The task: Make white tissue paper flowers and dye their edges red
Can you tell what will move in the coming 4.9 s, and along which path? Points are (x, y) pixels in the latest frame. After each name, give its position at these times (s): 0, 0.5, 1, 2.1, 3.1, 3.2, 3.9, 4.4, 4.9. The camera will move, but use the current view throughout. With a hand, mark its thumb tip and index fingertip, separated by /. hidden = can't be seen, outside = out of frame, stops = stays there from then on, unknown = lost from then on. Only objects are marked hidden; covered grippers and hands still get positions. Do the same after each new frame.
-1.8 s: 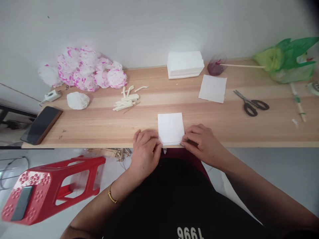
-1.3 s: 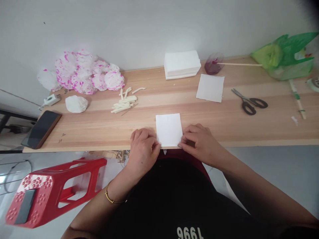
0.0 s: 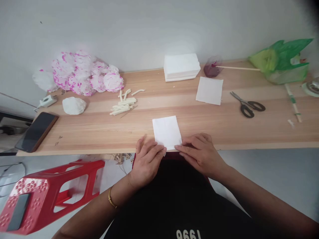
white tissue paper sheet: (167, 133) (167, 135) (166, 135) (167, 135) (166, 136) (167, 136) (167, 136) (169, 136) (171, 140)
left hand: (159, 156)/(168, 150) (160, 154)/(165, 152) (160, 153)/(163, 152) (157, 118)/(155, 121) (153, 126)/(157, 126) (153, 127)/(157, 125) (157, 123)/(155, 125) (158, 123)/(157, 122) (164, 126)/(163, 126)
right hand: (183, 152)/(176, 149) (180, 152)/(177, 146) (179, 152)/(176, 149) (174, 117)/(174, 121) (178, 123)/(173, 123) (178, 121)/(172, 120) (174, 122)/(171, 123) (173, 120)/(175, 121) (176, 123)/(176, 125)

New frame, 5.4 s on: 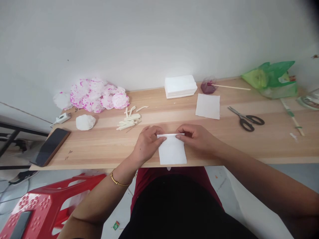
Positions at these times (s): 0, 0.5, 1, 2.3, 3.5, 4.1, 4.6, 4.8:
white tissue paper sheet: (172, 149) (174, 147) (169, 128) (166, 123) (167, 122) (167, 132) (165, 130) (168, 130)
left hand: (165, 138)/(164, 137) (164, 137)/(163, 139) (159, 117)/(161, 111) (156, 133)/(155, 136) (160, 137)/(165, 136) (166, 148)/(169, 143) (167, 142)/(167, 144) (165, 140)/(165, 143)
right hand: (179, 136)/(178, 138) (180, 134)/(181, 137) (179, 115)/(178, 118) (175, 131)/(180, 135) (178, 134)/(173, 133) (181, 143)/(180, 146) (175, 146)/(174, 141) (174, 139)/(174, 142)

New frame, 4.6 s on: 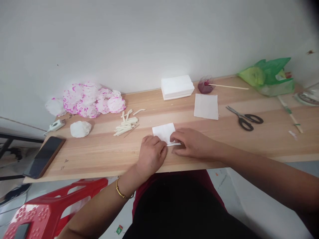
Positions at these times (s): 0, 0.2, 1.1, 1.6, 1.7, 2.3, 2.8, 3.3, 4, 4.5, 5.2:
white tissue paper sheet: (164, 133) (167, 134) (168, 142) (169, 142) (168, 142) (168, 143) (167, 143) (166, 142) (167, 144) (161, 124) (164, 130)
left hand: (166, 147)/(166, 148) (164, 145)/(165, 147) (156, 130)/(157, 131) (156, 131)/(157, 135) (156, 132)/(157, 135) (152, 140)/(159, 135) (152, 140)/(162, 136) (157, 131)/(158, 124) (164, 135)/(160, 136) (153, 137)/(158, 137) (160, 140)/(161, 140)
right hand: (175, 150)/(174, 145) (173, 144)/(174, 146) (174, 127)/(173, 130) (177, 129)/(175, 133) (178, 129)/(175, 134) (180, 134)/(173, 133) (171, 130)/(174, 131) (172, 130)/(173, 132) (171, 132)/(170, 135) (174, 132)/(170, 134) (176, 136)/(176, 140)

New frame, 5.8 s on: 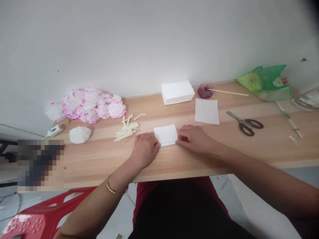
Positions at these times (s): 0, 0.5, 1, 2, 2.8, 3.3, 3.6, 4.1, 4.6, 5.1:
white tissue paper sheet: (166, 135) (166, 135) (166, 135) (165, 139) (172, 166) (174, 155) (169, 145) stops
left hand: (159, 144)/(157, 148) (159, 142)/(154, 147) (158, 143)/(162, 143) (164, 156)/(168, 154) (168, 183)/(172, 184) (165, 144)/(164, 149) (162, 135)/(162, 137) (161, 136)/(162, 136) (160, 138)/(159, 141) (158, 145)/(162, 140)
right hand: (177, 141)/(182, 143) (178, 141)/(181, 140) (180, 140)/(178, 142) (178, 153)/(174, 149) (184, 180)/(182, 180) (179, 142)/(181, 145) (174, 136)/(176, 135) (174, 132)/(175, 134) (178, 135)/(176, 138) (175, 134)/(177, 138)

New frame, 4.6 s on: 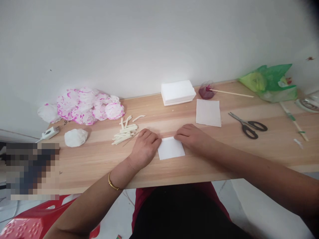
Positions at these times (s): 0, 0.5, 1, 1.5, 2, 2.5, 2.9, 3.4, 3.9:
white tissue paper sheet: (171, 148) (170, 149) (171, 150) (173, 152) (171, 154) (166, 139) stops
left hand: (160, 142)/(159, 144) (158, 149)/(162, 143) (161, 142)/(159, 143) (161, 145)/(161, 147) (163, 146)/(163, 148) (159, 148)/(161, 150) (158, 147)/(157, 149) (156, 144)/(154, 148) (156, 145)/(157, 144)
right hand: (179, 138)/(176, 141) (176, 138)/(178, 141) (175, 138)/(176, 139) (178, 140)/(178, 142) (175, 142)/(174, 143) stops

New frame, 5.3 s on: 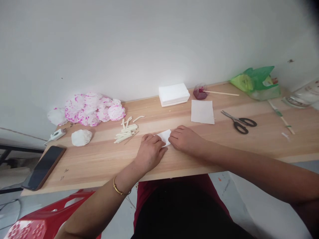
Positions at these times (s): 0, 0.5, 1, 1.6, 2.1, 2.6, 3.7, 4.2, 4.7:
white tissue paper sheet: (164, 137) (166, 138) (167, 140) (168, 145) (168, 145) (167, 145) (167, 147) (169, 147) (169, 144)
left hand: (166, 148)/(166, 146) (165, 144)/(165, 145) (163, 143)/(164, 142) (159, 140)/(159, 142) (155, 140)/(159, 142) (157, 144)/(159, 144) (160, 139)/(162, 137) (171, 145)/(167, 141) (170, 144)/(169, 140)

